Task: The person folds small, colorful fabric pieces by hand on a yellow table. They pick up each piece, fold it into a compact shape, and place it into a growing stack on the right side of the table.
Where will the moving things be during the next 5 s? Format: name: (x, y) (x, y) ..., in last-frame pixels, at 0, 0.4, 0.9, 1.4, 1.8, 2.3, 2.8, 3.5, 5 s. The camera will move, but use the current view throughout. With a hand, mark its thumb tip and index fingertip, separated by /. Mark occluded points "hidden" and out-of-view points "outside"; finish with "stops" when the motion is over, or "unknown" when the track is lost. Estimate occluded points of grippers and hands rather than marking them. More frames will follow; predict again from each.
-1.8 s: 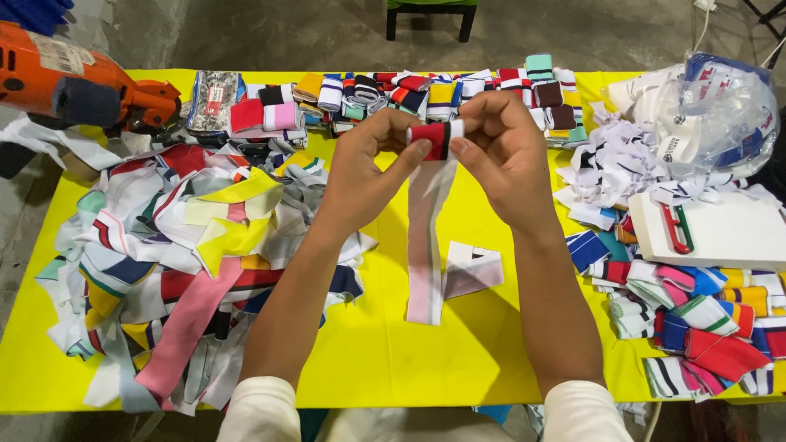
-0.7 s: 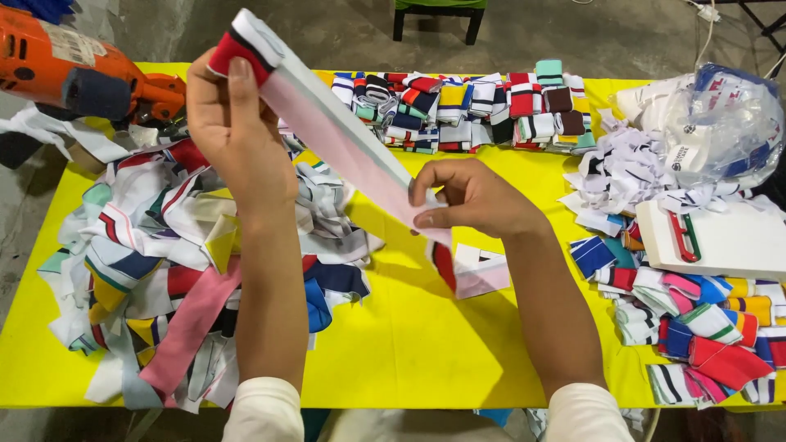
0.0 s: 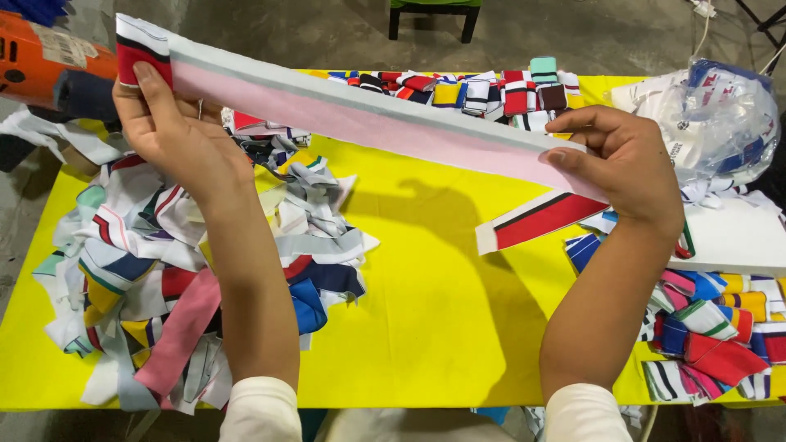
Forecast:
red, white and black striped fabric strip: (145, 55) (99, 67) (369, 93) (449, 160) (447, 149) (441, 153) (448, 168) (439, 152) (439, 132)
left hand: (141, 70)/(149, 79) (97, 83)/(99, 79) (359, 97)/(352, 85) (432, 163)/(442, 145) (435, 155)/(439, 132) (430, 162)/(435, 132) (431, 166)/(444, 142) (433, 143)/(437, 133) (430, 145)/(427, 121)
right hand: (548, 154)/(550, 126) (606, 111)/(609, 110) (479, 159)/(475, 150) (461, 184)/(450, 136) (456, 168)/(450, 145) (456, 161)/(448, 142) (480, 152)/(459, 144) (455, 149)/(456, 125) (449, 147)/(438, 122)

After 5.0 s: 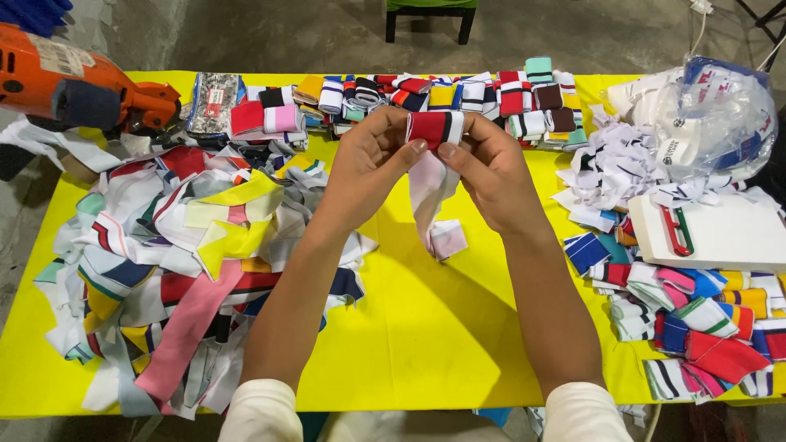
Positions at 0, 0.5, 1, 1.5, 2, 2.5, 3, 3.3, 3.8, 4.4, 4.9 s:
red, white and black striped fabric strip: (434, 131) (445, 158) (438, 147) (426, 136) (432, 131) (441, 161) (437, 151) (437, 145) (574, 85) (625, 62) (544, 101)
left hand: (425, 145)/(422, 121) (419, 141)/(442, 132) (437, 150)/(441, 136) (419, 139)/(416, 119) (419, 138)/(424, 117) (416, 153)/(433, 133) (437, 155)/(439, 132) (435, 150)/(436, 129) (437, 176)/(440, 135) (291, 177)/(302, 81) (414, 200)/(414, 146)
right hand: (444, 146)/(433, 122) (468, 143)/(455, 132) (447, 140)/(447, 131) (441, 146)/(432, 133) (439, 147)/(433, 124) (477, 152)/(461, 136) (457, 145)/(457, 129) (449, 150)/(447, 134) (586, 89)/(597, 81) (640, 74)/(652, 71) (561, 104)/(568, 90)

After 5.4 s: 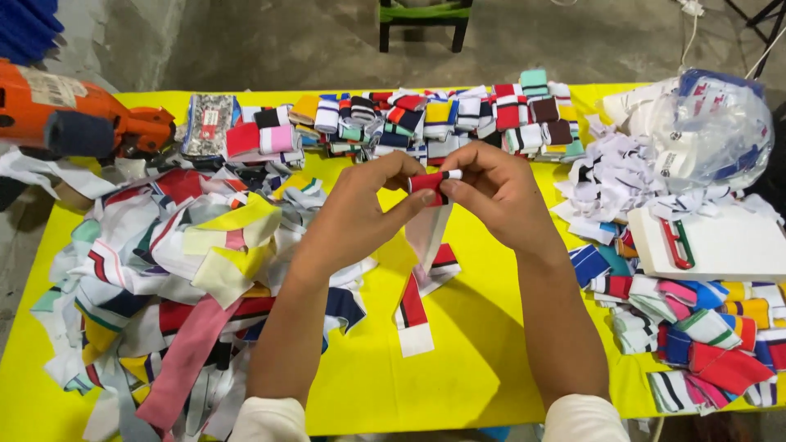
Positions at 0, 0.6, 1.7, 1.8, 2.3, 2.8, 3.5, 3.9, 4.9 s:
red, white and black striped fabric strip: (434, 187) (421, 193) (415, 201) (415, 204) (416, 217) (415, 217) (414, 209) (419, 203) (419, 202)
left hand: (429, 202)/(435, 177) (414, 196)/(419, 184) (406, 213)/(411, 200) (405, 212)/(411, 200) (400, 202)/(413, 201) (409, 212)/(414, 199) (412, 208)/(412, 187) (410, 209)/(415, 199) (407, 207)/(416, 198)
right hand: (443, 187)/(437, 174) (431, 199)/(422, 187) (423, 212)/(420, 201) (423, 212)/(420, 202) (431, 207)/(421, 202) (426, 208)/(420, 206) (423, 212)/(416, 206) (430, 205)/(424, 200) (429, 211)/(423, 200)

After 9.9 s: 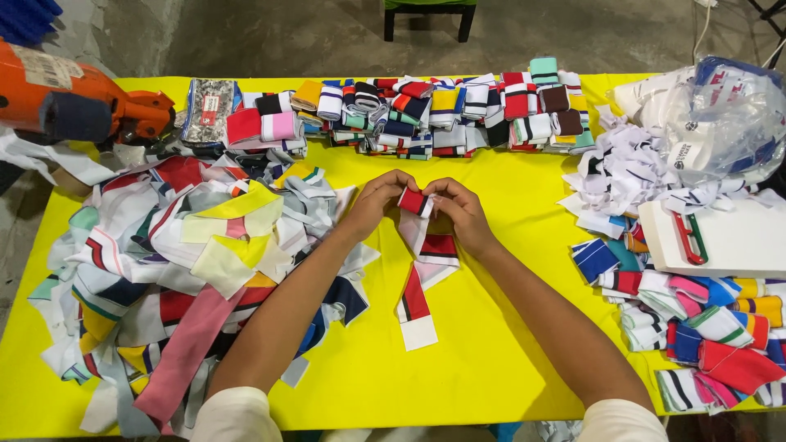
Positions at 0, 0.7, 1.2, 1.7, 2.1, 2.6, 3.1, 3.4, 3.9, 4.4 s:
red, white and black striped fabric strip: (415, 204) (417, 203) (419, 200) (427, 204) (433, 199) (300, 112) (182, 82) (184, 81) (196, 81) (413, 180)
left hand: (398, 188)/(415, 189) (413, 191)/(422, 191) (411, 190)/(418, 186) (423, 202)/(428, 196) (430, 191)/(434, 183) (276, 101)/(285, 100) (153, 86)/(169, 83) (159, 84)/(168, 80) (169, 82)/(178, 77) (414, 182)/(414, 170)
right hand: (435, 199)/(423, 193) (427, 202)/(428, 187) (435, 203)/(427, 195) (432, 210)/(437, 180) (410, 231)/(399, 220) (380, 278)/(359, 283) (431, 246)/(414, 250) (465, 208)/(438, 209) (506, 167)/(492, 168) (469, 204)/(466, 159)

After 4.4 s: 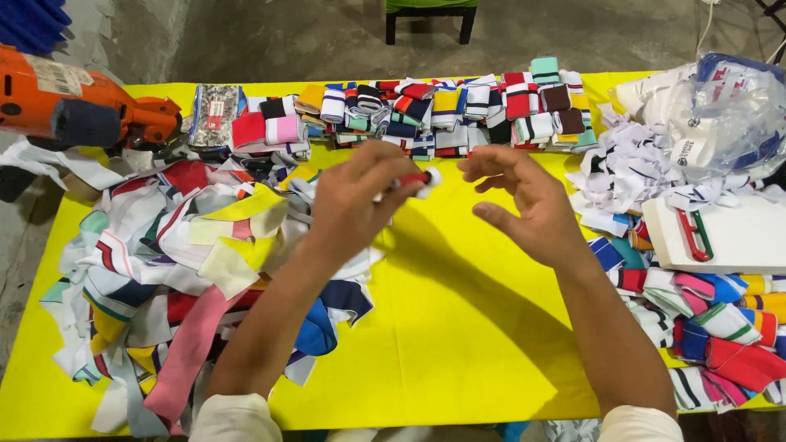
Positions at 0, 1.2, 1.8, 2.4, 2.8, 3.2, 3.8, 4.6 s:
red, white and black striped fabric strip: (418, 182) (557, 129) (492, 181) (430, 207) (421, 199) (424, 194) (431, 187) (429, 187)
left hand: (418, 183)/(418, 172) (435, 292)/(452, 217) (418, 297)/(430, 227) (425, 195)/(428, 204) (415, 187)/(420, 193) (417, 189)/(420, 187) stops
right hand: (473, 205)/(469, 160) (573, 124)/(581, 110) (512, 174)/(502, 167) (429, 197)/(426, 196) (426, 195)/(422, 191) (434, 196)/(425, 192) (444, 192)/(436, 187) (435, 197)/(429, 187)

